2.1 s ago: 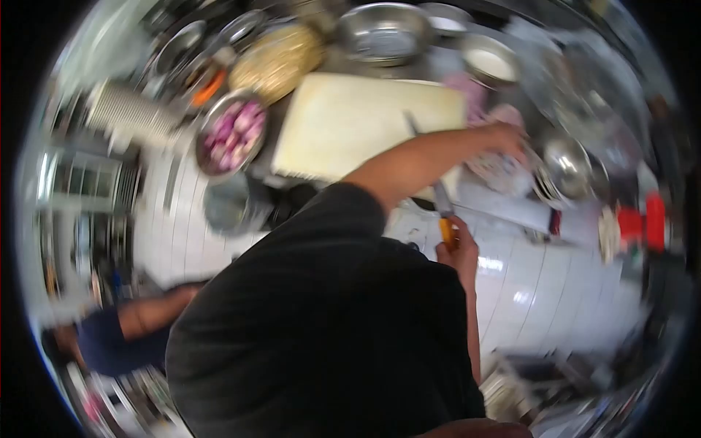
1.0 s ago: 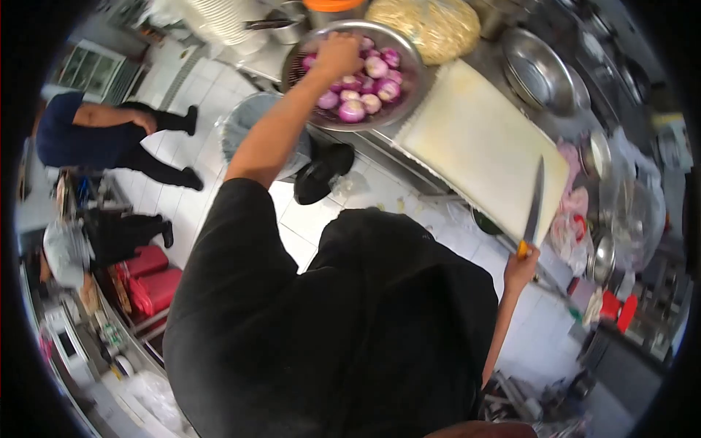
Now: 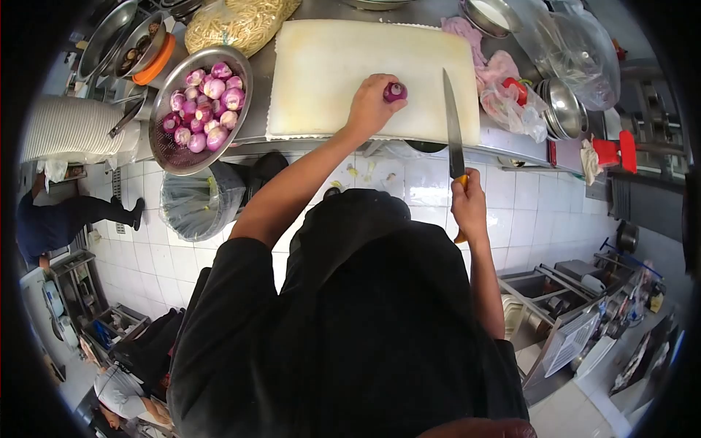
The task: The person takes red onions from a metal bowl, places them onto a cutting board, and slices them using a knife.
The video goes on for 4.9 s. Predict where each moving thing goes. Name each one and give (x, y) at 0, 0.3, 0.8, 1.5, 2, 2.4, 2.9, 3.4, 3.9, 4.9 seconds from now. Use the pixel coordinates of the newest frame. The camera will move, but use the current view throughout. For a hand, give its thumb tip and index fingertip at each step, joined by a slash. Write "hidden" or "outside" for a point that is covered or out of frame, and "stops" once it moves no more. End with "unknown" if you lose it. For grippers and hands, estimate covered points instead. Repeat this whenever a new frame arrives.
knife with orange handle: (456, 155) (419, 102) (399, 96) (390, 84) (422, 100) (462, 123) (458, 118) (445, 113) (437, 90) (441, 94)
peeled red onion: (395, 92) (395, 92) (395, 93) (400, 93) (408, 84) (412, 83) (417, 95) (422, 97) stops
red onion half: hidden hidden hidden hidden (347, 78) (332, 77) stops
left hand: (399, 99)/(395, 81) (385, 94)/(382, 82) (387, 90)/(386, 87) (392, 101)/(388, 88) (350, 87)/(351, 71) (411, 89)/(397, 64) (418, 116)/(423, 102) (422, 103)/(423, 91) (423, 95)/(424, 90) (422, 94)/(423, 89)
right hand: (457, 180)/(461, 171) (425, 129)/(432, 124) (399, 121)/(407, 110) (390, 120)/(395, 110) (423, 118)/(427, 119) (462, 158)/(463, 138) (458, 152)/(465, 128) (451, 135)/(456, 105) (440, 107)/(445, 78) (442, 111)/(446, 76)

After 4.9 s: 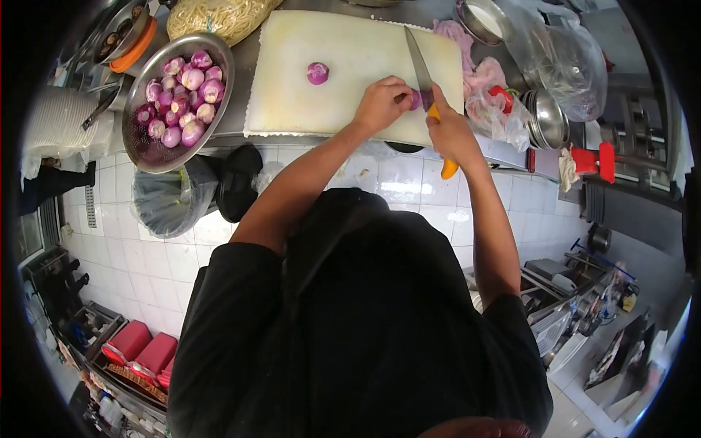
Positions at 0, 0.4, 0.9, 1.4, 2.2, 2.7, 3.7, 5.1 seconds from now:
knife with orange handle: (428, 99) (418, 94) (416, 95) (423, 107) (430, 101) (426, 117) (416, 94) (425, 106)
right hand: (428, 116)/(436, 81) (419, 121)/(429, 87) (417, 120)/(426, 86) (424, 126)/(434, 90) (436, 124)/(440, 88) (431, 142)/(438, 105) (416, 120)/(426, 84) (430, 128)/(436, 91)

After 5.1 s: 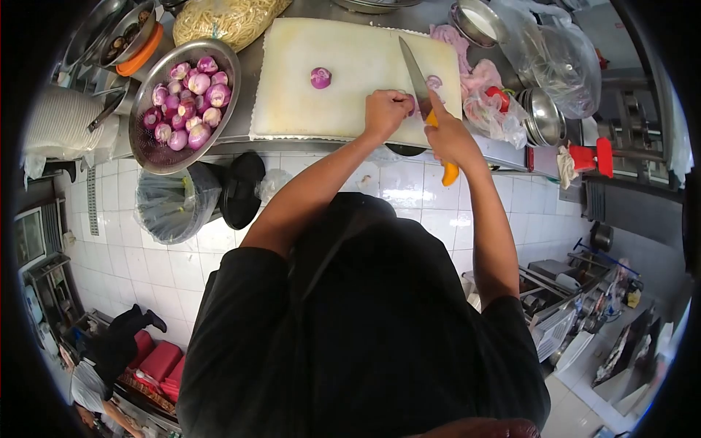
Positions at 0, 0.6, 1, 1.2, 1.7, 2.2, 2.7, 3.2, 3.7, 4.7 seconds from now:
knife with orange handle: (425, 107) (415, 99) (424, 115) (420, 112) (428, 98) (413, 102) (412, 112) (428, 108) (416, 107) (414, 94)
peeled red onion: (410, 107) (410, 104) (411, 105) (411, 105) (415, 104) (433, 92) stops
red onion half: (320, 78) (320, 78) (320, 78) (320, 78) (320, 78) (320, 80) (353, 89) (382, 98) (399, 99) (401, 99)
left hand: (409, 102)/(409, 103) (408, 102)/(409, 102) (410, 100)/(408, 103) (410, 102)/(411, 101) (410, 104)/(408, 102) (330, 80)/(331, 72) (349, 92)/(353, 78) (378, 99)/(386, 91) (397, 101)/(397, 94) (396, 100)/(397, 95)
right hand: (430, 127)/(434, 92) (414, 123)/(420, 88) (430, 141)/(434, 104) (424, 135)/(430, 98) (432, 120)/(437, 85) (412, 126)/(422, 95) (412, 132)/(423, 102) (428, 129)/(436, 101) (417, 126)/(424, 93) (418, 115)/(424, 82)

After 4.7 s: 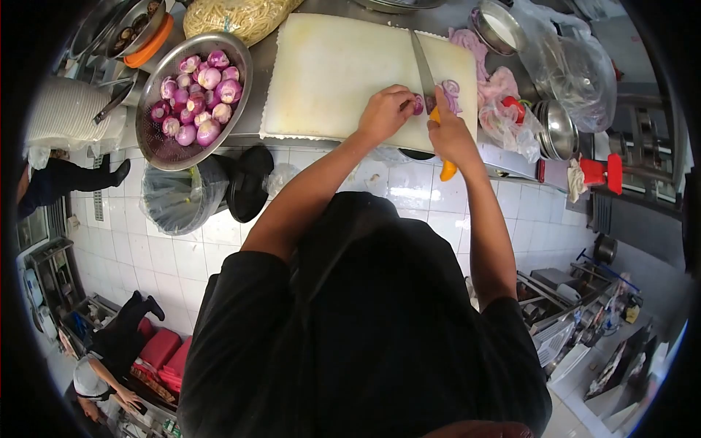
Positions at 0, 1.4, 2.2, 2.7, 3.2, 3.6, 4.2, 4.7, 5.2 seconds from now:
right hand: (433, 122)/(441, 89) (437, 128)/(443, 91) (424, 128)/(434, 93) (426, 132)/(433, 96) (425, 136)/(433, 99) (428, 130)/(435, 92) (424, 130)/(432, 94) (426, 137)/(433, 99) (431, 116)/(441, 83)

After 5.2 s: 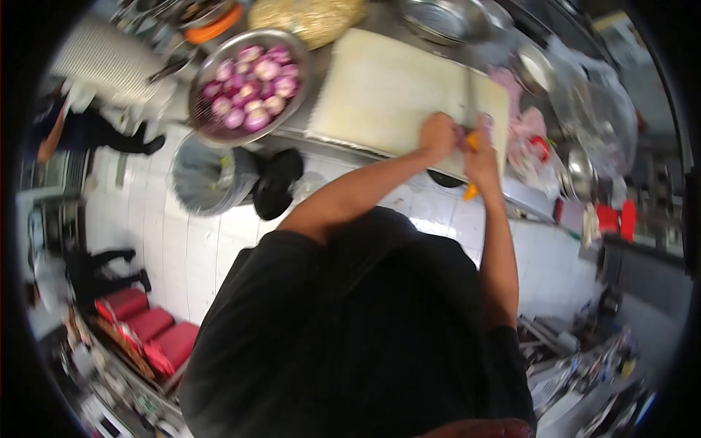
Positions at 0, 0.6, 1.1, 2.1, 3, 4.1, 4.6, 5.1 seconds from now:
knife with orange handle: (472, 126) (449, 136) (451, 135) (454, 133) (443, 133) (468, 148) (463, 145) (455, 130)
peeled red onion: hidden (265, 72) (281, 74) (435, 129) (438, 131) (448, 131) stops
left hand: (457, 134)/(452, 133) (273, 84)/(271, 69) (287, 85)/(277, 65) (432, 134)/(434, 124) (436, 141)/(436, 125) (441, 141)/(448, 132) (441, 139)/(446, 127) (442, 133)/(444, 123)
right hand: (466, 144)/(479, 114) (446, 155)/(457, 127) (447, 158)/(461, 129) (453, 159)/(463, 151) (443, 157)/(450, 147) (469, 171)/(473, 168) (462, 161)/(467, 166) (451, 144)/(461, 142)

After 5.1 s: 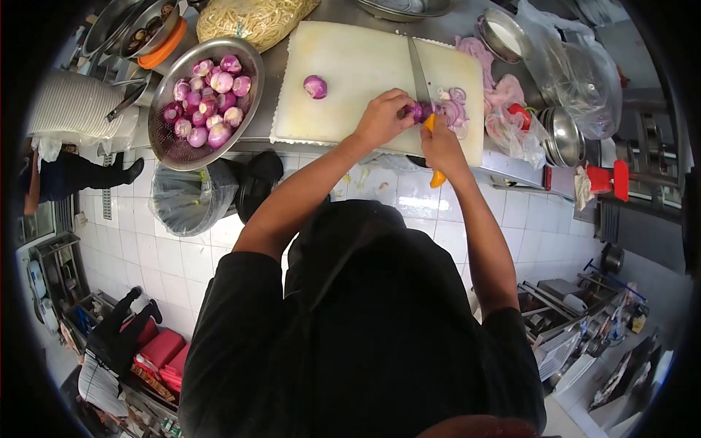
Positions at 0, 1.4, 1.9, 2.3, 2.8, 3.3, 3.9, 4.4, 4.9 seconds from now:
knife with orange handle: (425, 109) (432, 111) (431, 104) (421, 111) (429, 119) (421, 110) (433, 108) (431, 127) (429, 111)
peeled red onion: (417, 112) (414, 112) (414, 112) (418, 111) (414, 111) (416, 112) (401, 107) (414, 115) (413, 114)
right hand: (423, 125)/(433, 121) (434, 129)/(442, 126) (430, 121)/(440, 119) (421, 135)/(431, 129) (427, 137)/(439, 136) (420, 134)/(429, 131) (436, 130)/(443, 128) (430, 146)/(440, 143) (430, 129)/(439, 126)

